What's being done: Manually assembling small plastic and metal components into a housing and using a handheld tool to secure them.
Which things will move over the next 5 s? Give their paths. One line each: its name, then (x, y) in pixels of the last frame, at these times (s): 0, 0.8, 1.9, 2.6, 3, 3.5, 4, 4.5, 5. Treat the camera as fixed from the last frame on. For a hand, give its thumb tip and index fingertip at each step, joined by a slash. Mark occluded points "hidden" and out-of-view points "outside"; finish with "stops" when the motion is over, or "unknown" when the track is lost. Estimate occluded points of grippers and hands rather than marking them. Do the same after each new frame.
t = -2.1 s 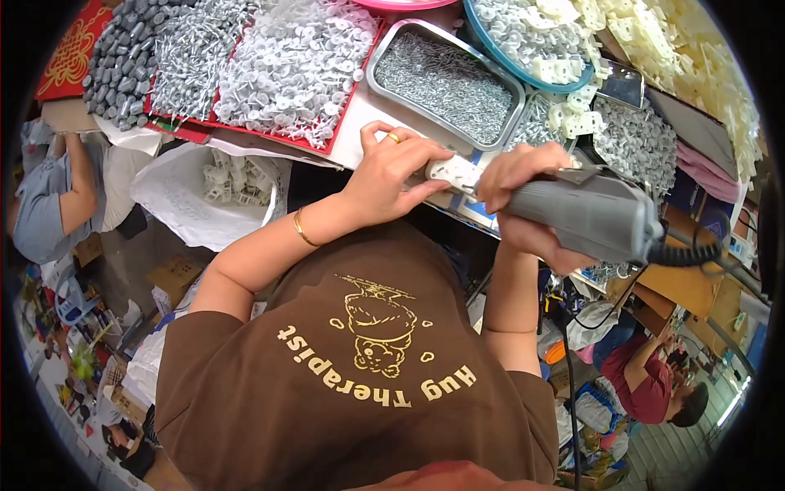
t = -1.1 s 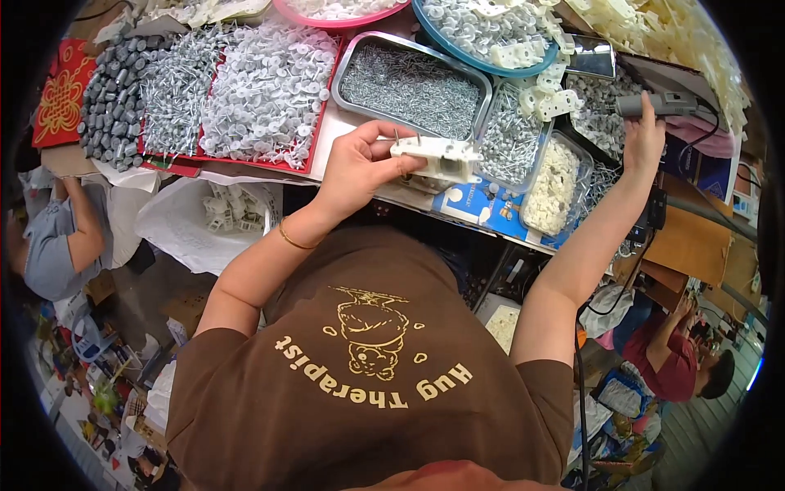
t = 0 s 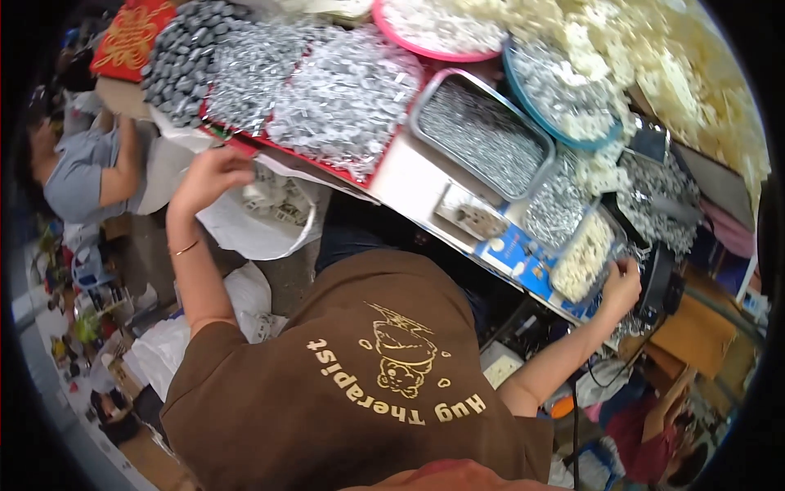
long metal axle: hidden (640, 260) (517, 231) (509, 233) (496, 239) (480, 247) stops
small white gear on a pin: hidden hidden hidden hidden hidden hidden (335, 77) (324, 75) (445, 155)
short metal gear pin: hidden hidden hidden hidden hidden hidden hidden (553, 215) (496, 216)
left hand: (242, 178)/(245, 163) (292, 15)/(290, 4) (470, 213)/(471, 209) (469, 207)/(469, 205) (470, 209)/(466, 206) (475, 209)/(468, 205) (346, 82)/(340, 77) (331, 83)/(330, 73) (436, 163)/(441, 150)
right hand: (614, 260)/(621, 261) (639, 270)/(636, 268) (539, 229)/(533, 238) (528, 235)/(526, 243) (474, 258)/(485, 255) (548, 213)/(559, 219) (550, 212)/(558, 217) (557, 222)/(564, 210) (503, 222)/(508, 221)

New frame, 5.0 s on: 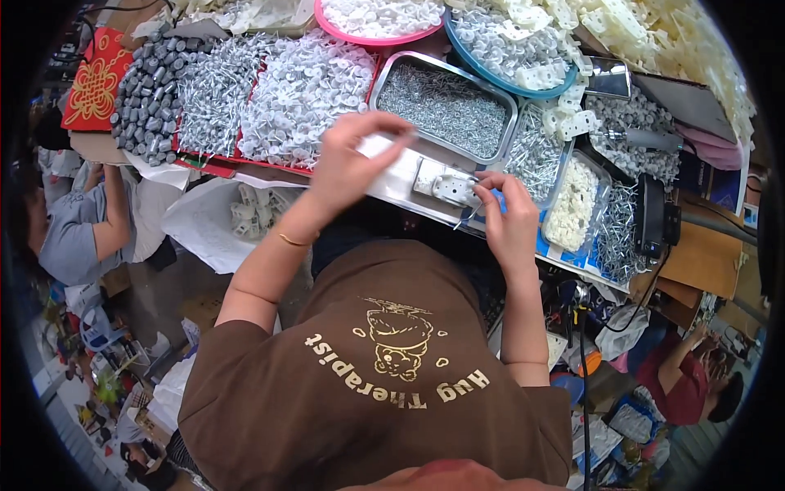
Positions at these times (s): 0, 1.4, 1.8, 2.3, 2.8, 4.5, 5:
small white plastic gear: hidden (372, 37) (453, 145) (452, 152) (454, 178) hidden hidden
short metal gear pin: (475, 183) (511, 130) (465, 140) (459, 152) hidden hidden hidden
left hand: (404, 142)/(406, 128) (379, 43)/(378, 35) (443, 151)/(450, 134) (433, 160)/(439, 145) (449, 185)/(444, 177) unknown
right hand: (483, 187)/(488, 185) (523, 136)/(522, 128) (477, 131)/(477, 132) (465, 139)/(466, 145) (449, 108)/(464, 108) (502, 144)/(515, 144) (513, 152)/(523, 154)

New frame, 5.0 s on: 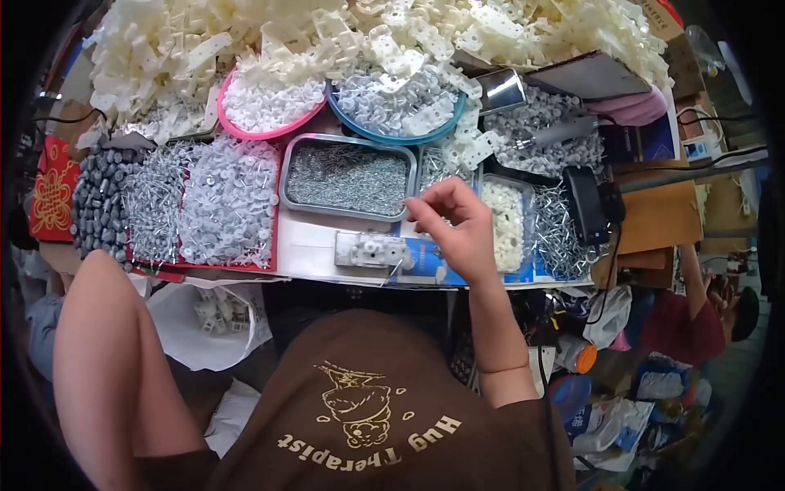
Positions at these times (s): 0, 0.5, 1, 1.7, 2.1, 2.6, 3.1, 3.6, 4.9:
small pale grey gear: hidden hidden hidden (269, 178) (358, 237) (366, 263) hidden hidden hidden
right hand: (409, 206)/(421, 204) (413, 208)/(422, 206) (414, 210)/(421, 209) (422, 235)/(422, 233) (377, 238)/(369, 232) (387, 227)/(394, 219) (378, 254)/(379, 240) (409, 228)/(410, 210) (389, 269)/(393, 263)

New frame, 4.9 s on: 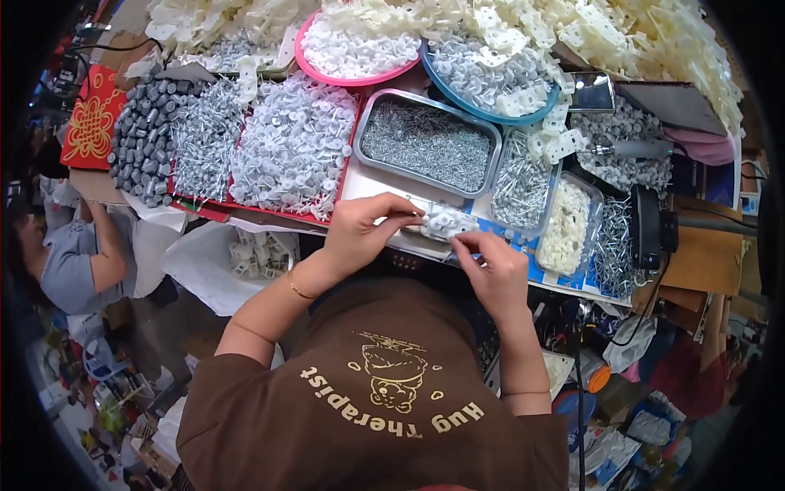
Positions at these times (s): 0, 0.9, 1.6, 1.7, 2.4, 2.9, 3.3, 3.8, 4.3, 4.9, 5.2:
white plastic housing base: (448, 223) (448, 223) (448, 223) (448, 223) hidden hidden (455, 234) (460, 234) (448, 236) (456, 234) (456, 235)
white plastic housing cover: hidden hidden (604, 218) (599, 214) (509, 238) (542, 238) (555, 262) (524, 240) (447, 229) (456, 228) (456, 229)
grey metal flywheel: hidden hidden (193, 136) (206, 130) (335, 177) (458, 230) (464, 233) (465, 231) hidden hidden hidden
left hand: (409, 220)/(416, 212) (392, 203)/(380, 172) (196, 140)/(185, 134) (213, 138)/(201, 129) (472, 247)/(479, 215) (474, 253)/(469, 222) (471, 253)/(465, 228) (467, 252)/(467, 216) (422, 233)/(419, 226) (440, 247)/(441, 215) (439, 247)/(442, 217)
right hand: (457, 246)/(462, 240) (559, 173)/(568, 151) (597, 211)/(602, 198) (594, 208)/(596, 196) (488, 225)/(492, 223) (518, 222)/(516, 225) (525, 237)/(525, 239) (514, 234)/(517, 224) (446, 242)/(459, 211) (465, 250)/(477, 207) (463, 248)/(475, 218)

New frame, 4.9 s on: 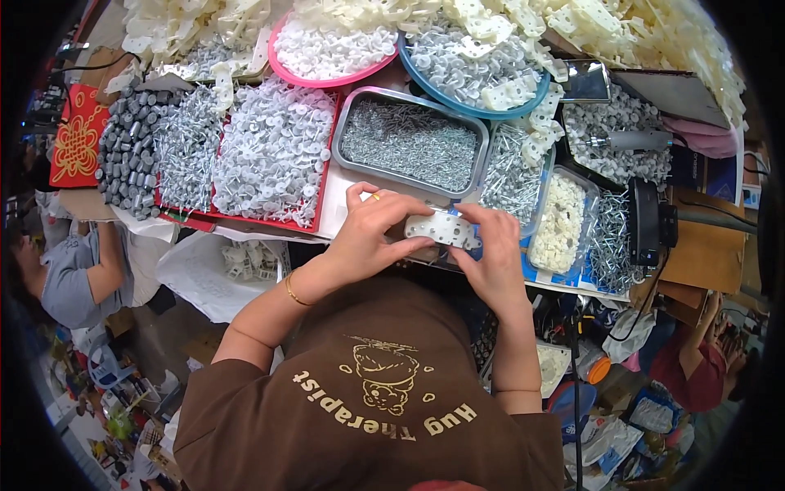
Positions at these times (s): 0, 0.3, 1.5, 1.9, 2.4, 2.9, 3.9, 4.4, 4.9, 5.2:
left hand: (426, 248)/(426, 215) (424, 248)/(427, 217) (423, 255)/(439, 215) (413, 248)/(427, 215) (409, 243)/(425, 214) (424, 239)/(417, 215) (413, 239)/(426, 207) (404, 158)/(399, 155) (406, 223)/(402, 221) (396, 212)/(401, 211)
right hand: (453, 249)/(463, 206) (450, 249)/(461, 217) (450, 247)/(459, 218) (446, 245)/(457, 217) (442, 269)/(456, 249) (426, 263)/(437, 253) (553, 239)/(559, 239) (479, 248)/(495, 247) (458, 253)/(464, 248) (462, 252)/(467, 246)

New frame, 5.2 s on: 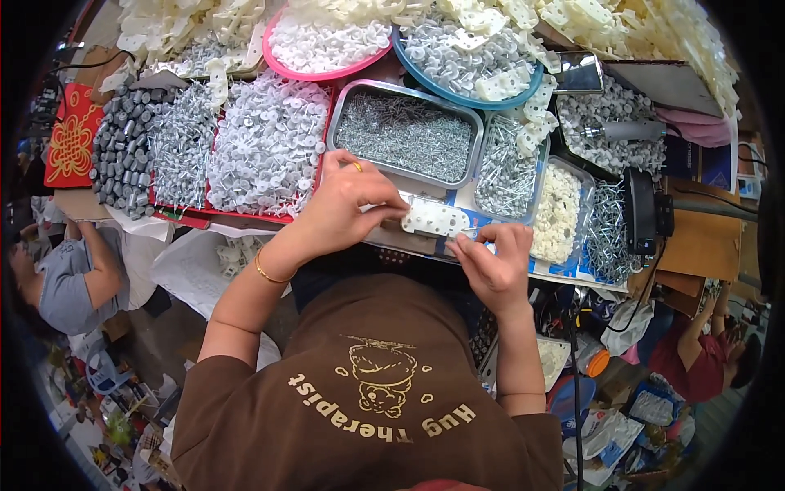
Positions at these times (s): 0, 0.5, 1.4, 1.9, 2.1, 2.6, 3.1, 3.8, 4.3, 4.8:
grey electric screwdriver: (629, 131) (629, 131) (629, 131) (629, 131) (629, 131) (629, 131) (634, 130) (681, 182) (567, 199) (607, 242)
left hand: (392, 205)/(397, 203) (412, 156)/(405, 153) (401, 180)/(401, 176) (417, 155)/(412, 152) (431, 219)/(425, 206) (434, 241)/(435, 227) (418, 232)/(428, 216) (404, 144)/(398, 143) (426, 242)/(443, 234) (435, 251)/(441, 225)
right hand: (460, 244)/(465, 238) (446, 164)/(453, 160) (464, 169)/(468, 163) (459, 162)/(462, 155) (472, 210)/(475, 207) (591, 140)/(592, 138) (613, 119)/(658, 128) (660, 144)/(667, 137) (544, 180)/(520, 153) (605, 221)/(569, 175)

